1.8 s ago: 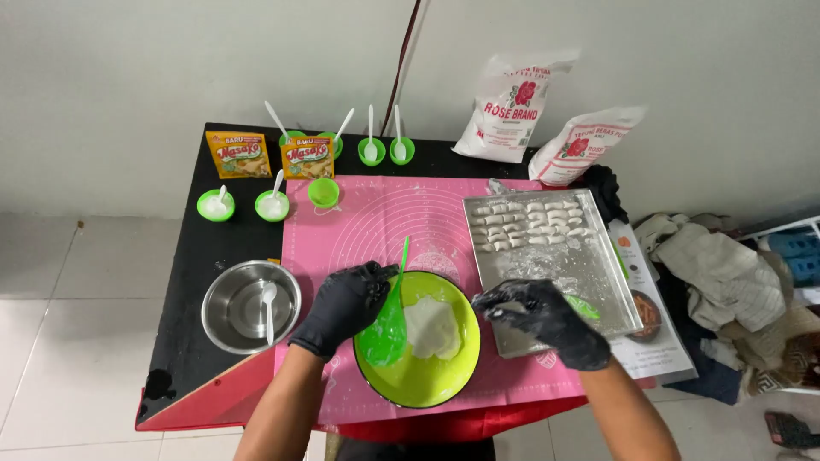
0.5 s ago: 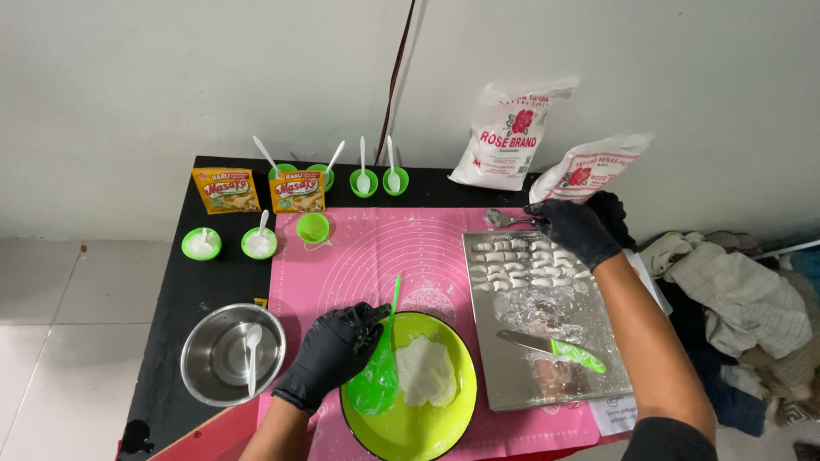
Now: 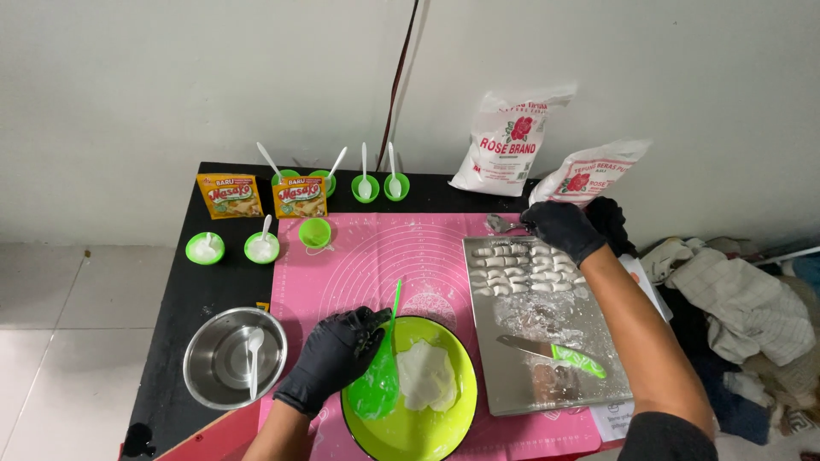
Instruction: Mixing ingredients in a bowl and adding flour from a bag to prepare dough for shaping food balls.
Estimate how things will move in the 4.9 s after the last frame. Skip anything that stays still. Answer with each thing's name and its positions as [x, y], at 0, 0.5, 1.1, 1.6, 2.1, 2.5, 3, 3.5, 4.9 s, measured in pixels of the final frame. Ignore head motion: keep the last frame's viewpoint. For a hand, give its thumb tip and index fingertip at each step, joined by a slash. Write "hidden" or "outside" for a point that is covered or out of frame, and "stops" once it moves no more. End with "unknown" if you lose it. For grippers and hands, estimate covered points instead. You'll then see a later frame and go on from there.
metal spoon: [511, 225] [510, 225] [509, 234] [521, 230] [612, 169] [606, 156] [572, 183] [586, 203] [586, 140]
Rose Brand tapioca flour bag: [509, 143] [509, 143] [504, 147] [501, 146] [508, 162] [510, 162] [510, 165] [509, 169] [521, 175]
left hand: [381, 333]/[390, 310] [392, 313]/[396, 281] [479, 115]/[456, 116] [472, 119]/[468, 120] [482, 134]/[483, 133] [482, 142]/[484, 137] [487, 143]/[493, 128] [506, 133]/[491, 130] [509, 153]/[507, 151]
right hand: [531, 225]/[521, 221] [533, 225]/[527, 225] [526, 240]/[526, 231] [539, 230]/[543, 223] [643, 178]/[640, 175] [658, 158]/[642, 165] [605, 187]/[598, 184] [603, 209]/[606, 199] [611, 127]/[619, 137]

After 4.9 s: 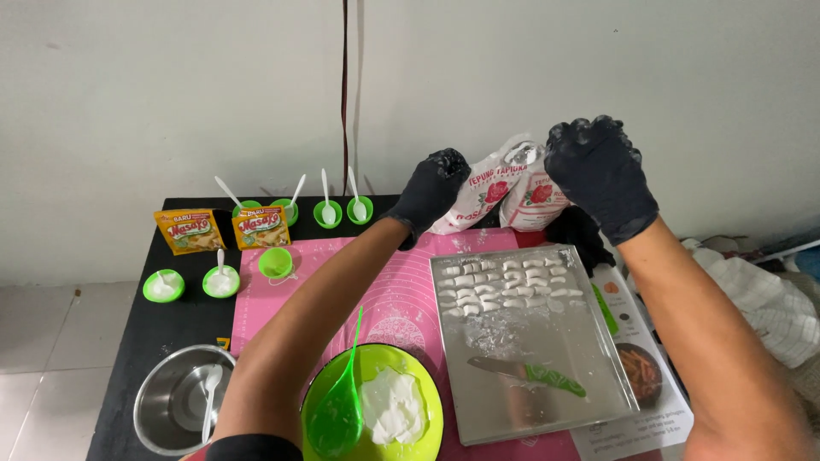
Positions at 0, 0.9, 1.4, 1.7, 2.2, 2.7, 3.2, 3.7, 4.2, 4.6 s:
left hand: [468, 168]/[467, 167] [467, 161]/[466, 161] [472, 160]/[468, 160] [489, 167]/[483, 154] [486, 169]/[484, 167] [477, 157]/[476, 154] [476, 157]/[477, 152] [491, 163]/[491, 159] [499, 180]/[494, 170] [498, 184]/[496, 171]
right hand: [560, 137]/[570, 146] [535, 155]/[538, 153] [522, 157]/[524, 147] [524, 153]/[529, 146] [541, 141]/[535, 154] [527, 145]/[521, 162] [560, 133]/[548, 143] [569, 134]/[556, 141] [566, 139]/[553, 146] [565, 139]/[553, 147]

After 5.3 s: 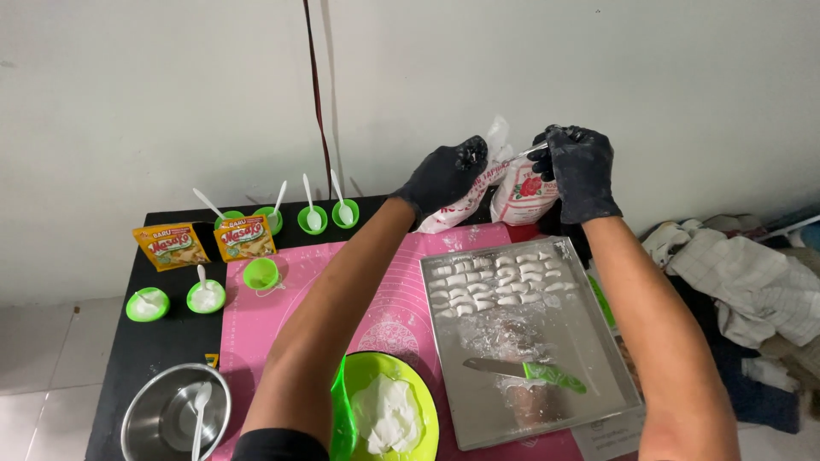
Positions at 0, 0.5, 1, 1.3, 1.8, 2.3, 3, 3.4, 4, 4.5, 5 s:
metal spoon: [528, 151] [532, 145] [533, 140] [533, 138] [527, 145] [530, 144] [534, 143] [534, 143] [509, 154] [509, 151] [534, 140]
right hand: [549, 132]/[537, 141] [561, 126]/[547, 133] [566, 115]/[551, 123] [562, 112]/[548, 120] [550, 117]/[537, 128] [557, 115]/[543, 128] [574, 114]/[562, 123] [563, 113]/[560, 125] [536, 123]/[523, 137] [541, 121]/[528, 133] [563, 114]/[548, 125]

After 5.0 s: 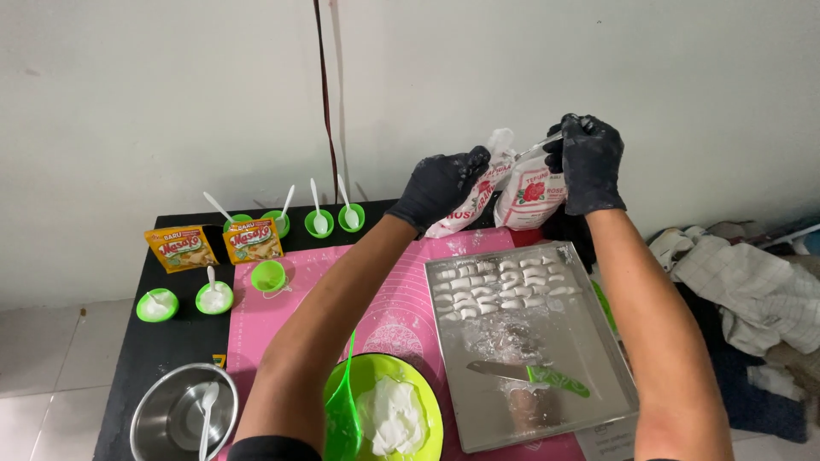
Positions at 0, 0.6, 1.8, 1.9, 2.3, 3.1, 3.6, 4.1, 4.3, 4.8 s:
metal spoon: [536, 146] [536, 146] [536, 180] [532, 185] [517, 205] [488, 247] [449, 341] [453, 402] [441, 412] [427, 410]
Rose Brand tapioca flour bag: [477, 192] [474, 193] [460, 168] [459, 167] [458, 160] stops
left hand: [475, 175]/[483, 152] [473, 173]/[479, 149] [457, 120]/[474, 107] [456, 121]/[470, 107] [450, 118]/[458, 105] [450, 110]/[446, 93] [413, 219]/[409, 208] [415, 426]/[426, 381] [418, 430]/[430, 363] [415, 443]/[424, 361]
right hand: [564, 121]/[550, 131] [570, 114]/[564, 126] [568, 158]/[576, 156] [562, 160]/[569, 159] [547, 160]/[548, 167] [533, 200]/[514, 221] [482, 305]/[486, 313] [507, 377]/[497, 385] [475, 383]/[473, 394] [469, 378]/[469, 391]

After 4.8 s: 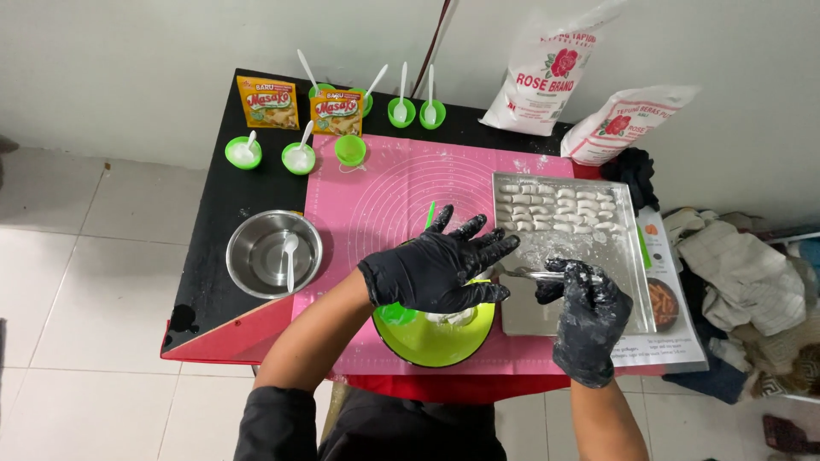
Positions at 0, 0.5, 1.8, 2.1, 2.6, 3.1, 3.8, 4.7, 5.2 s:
metal spoon: [523, 273] [538, 278] [507, 296] [525, 274] [552, 162] [548, 163] [539, 168] stops
lump of white dough: [450, 315] [450, 315] [450, 315] [450, 315] [450, 315] [450, 315] [437, 292] stops
left hand: [501, 299]/[513, 240] [522, 299]/[537, 239] [499, 305]/[512, 253] [488, 276]/[510, 214] [443, 220]/[447, 178] [434, 207]/[434, 169] [413, 236]/[409, 237] stops
right hand: [558, 257]/[553, 269] [578, 267]/[582, 274] [527, 310]/[541, 305] [579, 260]/[560, 267] [600, 165]/[602, 156] [580, 165]/[584, 154] [431, 312]/[427, 265] [434, 313]/[433, 281] [418, 320]/[434, 273]

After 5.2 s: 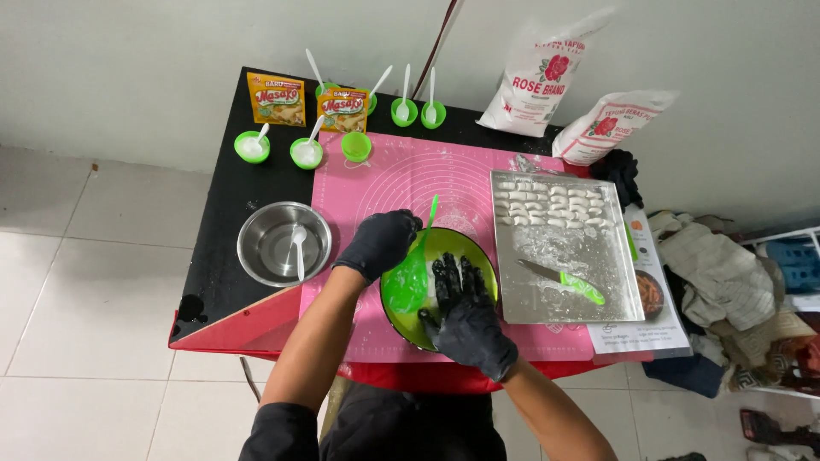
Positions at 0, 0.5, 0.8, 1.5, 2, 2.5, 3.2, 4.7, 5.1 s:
lump of white dough: [438, 284] [443, 277] [445, 277] [429, 298] [420, 291] [416, 284] [419, 289] [430, 294] [433, 291]
left hand: [420, 230]/[411, 231] [417, 228]/[410, 228] [417, 225]/[411, 226] [418, 228]/[408, 229] [414, 243]/[412, 233] [409, 240]/[404, 231] [408, 243]/[410, 227] stops
right hand: [422, 312]/[438, 265] [416, 331]/[428, 283] [420, 323]/[420, 281] [410, 309]/[419, 265] [409, 303]/[405, 265] [413, 290]/[411, 271] [418, 302]/[412, 278] [440, 323]/[435, 285] [454, 296]/[451, 293]

